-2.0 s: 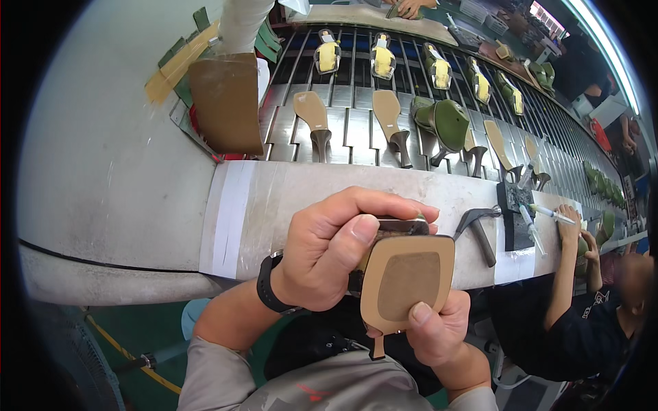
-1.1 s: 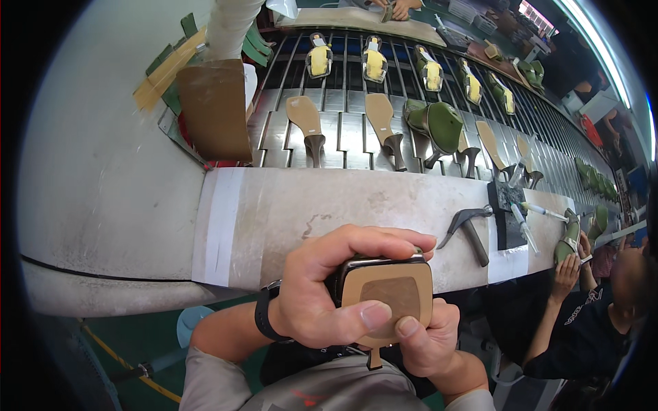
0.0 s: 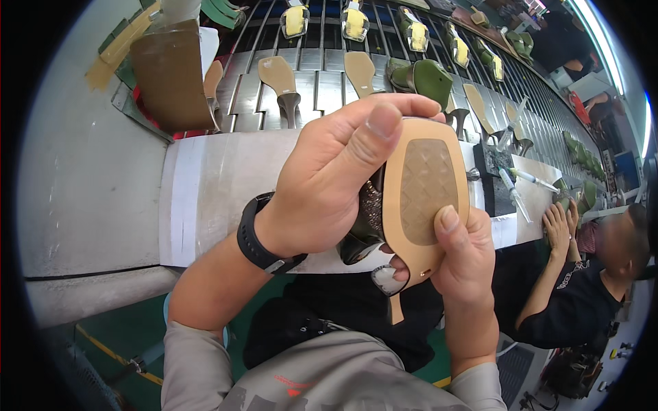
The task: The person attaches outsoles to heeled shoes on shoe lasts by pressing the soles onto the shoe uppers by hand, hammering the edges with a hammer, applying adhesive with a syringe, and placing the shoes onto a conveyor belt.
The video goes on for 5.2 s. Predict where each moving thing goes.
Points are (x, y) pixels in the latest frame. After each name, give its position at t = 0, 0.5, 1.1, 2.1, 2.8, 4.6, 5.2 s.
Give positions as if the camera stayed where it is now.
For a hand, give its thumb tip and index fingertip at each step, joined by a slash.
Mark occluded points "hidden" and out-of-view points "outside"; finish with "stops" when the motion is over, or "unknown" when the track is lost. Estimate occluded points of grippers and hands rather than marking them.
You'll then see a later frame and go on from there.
heeled shoe with tan sole on green last: (406, 200) (403, 217) (309, 268) (251, 224) (386, 201) (310, 193) (316, 196)
left hand: (381, 91)/(428, 106) (393, 214)/(403, 143) (300, 294)/(269, 261) (187, 176)/(189, 163) (263, 118)/(310, 135) (320, 97)/(337, 123) (327, 101)/(343, 122)
right hand: (449, 201)/(401, 207) (460, 220)/(401, 233) (307, 338)/(317, 323) (281, 265)/(299, 269) (477, 179)/(457, 161) (313, 147)/(320, 118) (311, 162)/(338, 186)

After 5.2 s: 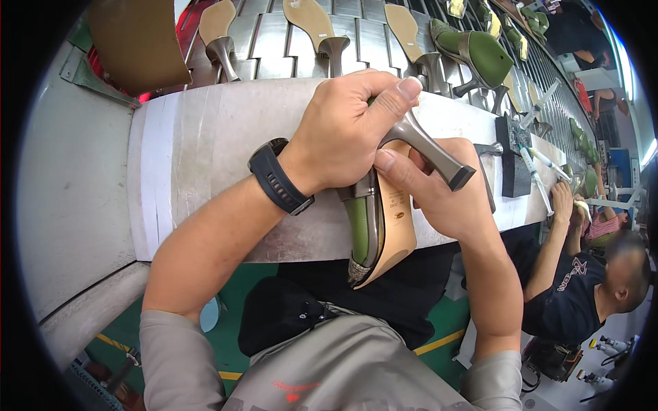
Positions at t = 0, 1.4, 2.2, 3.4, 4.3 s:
heeled shoe with tan sole on green last: (380, 195) (378, 194) (374, 193) (347, 202) (345, 200)
left hand: (413, 84)/(409, 106) (402, 70)/(407, 102) (392, 67)/(400, 101) (309, 231)/(297, 207) (323, 228)/(318, 214)
right hand: (378, 155)/(398, 180) (384, 143)/(394, 149) (380, 152)/(379, 141) (365, 223)/(377, 202) (365, 217)/(379, 218)

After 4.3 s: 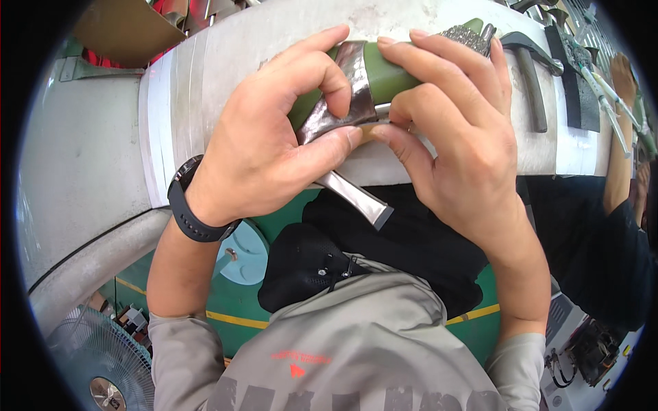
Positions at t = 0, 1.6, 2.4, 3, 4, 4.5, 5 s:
heeled shoe with tan sole on green last: (365, 92) (379, 96) (374, 96) (376, 87) (378, 82) (372, 86) (339, 118)
cobbler's hammer: (527, 72) (527, 72) (548, 124) (544, 66) (521, 65) (431, 194) (374, 221)
left hand: (339, 131)/(329, 110) (367, 132)/(367, 47) (406, 83)/(388, 21) (389, 116)/(386, 21) (367, 78)/(374, 21) (370, 72)/(374, 24) (359, 66)/(357, 28)
right hand: (400, 120)/(416, 114) (418, 113)/(396, 38) (510, 89)/(513, 61) (481, 95)/(464, 55) (458, 106)/(444, 57) (394, 185)/(404, 142) (340, 212)/(345, 162)

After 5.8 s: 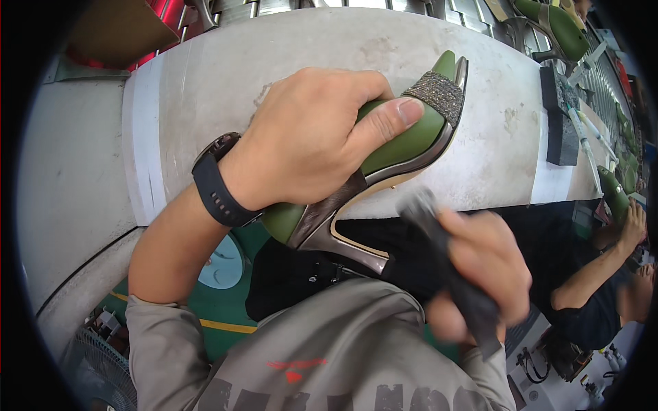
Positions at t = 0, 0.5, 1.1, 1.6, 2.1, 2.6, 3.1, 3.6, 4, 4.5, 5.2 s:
heeled shoe with tan sole on green last: (365, 170) (372, 162) (404, 143) (543, 45) (492, 194) (420, 223) (311, 168) (299, 158) (293, 157) (294, 158) (281, 149)
cobbler's hammer: (452, 272) (413, 281) (535, 155) (529, 150) (634, 265) hidden (471, 298) (494, 249) (485, 289) (428, 363) (495, 240)
left hand: (399, 109)/(372, 110) (387, 108)/(366, 110) (427, 164)/(404, 85) unknown
right hand: (406, 303)/(447, 249) (379, 293)/(405, 266) (497, 124)/(494, 107) (523, 113)/(505, 105) (609, 273)/(625, 215) unknown

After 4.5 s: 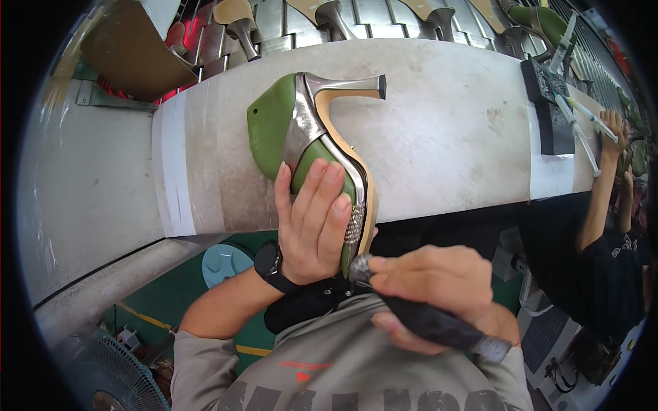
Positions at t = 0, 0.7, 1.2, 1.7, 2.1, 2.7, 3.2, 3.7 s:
heeled shoe with tan sole on green last: (319, 159) (309, 153) (298, 155) (300, 162) (302, 169) (288, 146) (284, 150) (301, 184)
cobbler's hammer: (427, 316) (463, 195) (482, 258) (445, 210) (391, 89) (381, 98) (378, 99) (425, 166)
left hand: (372, 225)/(343, 192) (372, 224)/(335, 189) (362, 228)/(331, 192) (350, 228)/(328, 205) (361, 240)/(338, 224) (264, 102)/(281, 80) (268, 108)/(282, 83) (280, 138)/(285, 109)
right hand: (377, 309)/(382, 277) (433, 194)/(416, 169) (505, 301)/(488, 242) (420, 199)/(401, 182) (315, 98)/(321, 114) (369, 42)/(354, 63) (343, 40)/(342, 69) (418, 114)/(406, 127)

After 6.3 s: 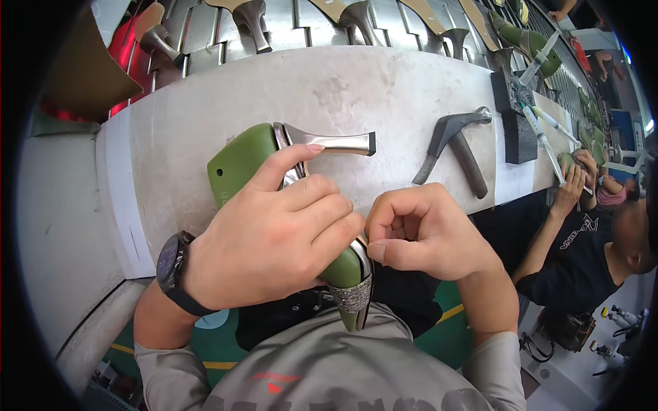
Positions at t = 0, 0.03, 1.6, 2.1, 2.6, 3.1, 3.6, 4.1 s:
heeled shoe with tan sole on green last: (303, 216) (304, 216) (305, 223) (298, 222) (299, 225) (293, 234) (200, 216) (163, 219)
clear syringe with green tip: (542, 140) (542, 140) (478, 314) (426, 319) (423, 324) (528, 238) (557, 170) (557, 170)
left hand: (328, 259)/(346, 219) (328, 258)/(345, 220) (311, 269)/(346, 218) (310, 267)/(344, 221) (308, 266)/(341, 222) (302, 271)/(339, 220) (106, 223)/(184, 113) (200, 270)/(167, 211)
right hand: (372, 245)/(375, 244) (372, 247)/(374, 245) outside/(474, 318) outside/(420, 338) outside/(421, 343) (569, 304)/(521, 225) (513, 227)/(508, 180) (238, 309)/(219, 225)

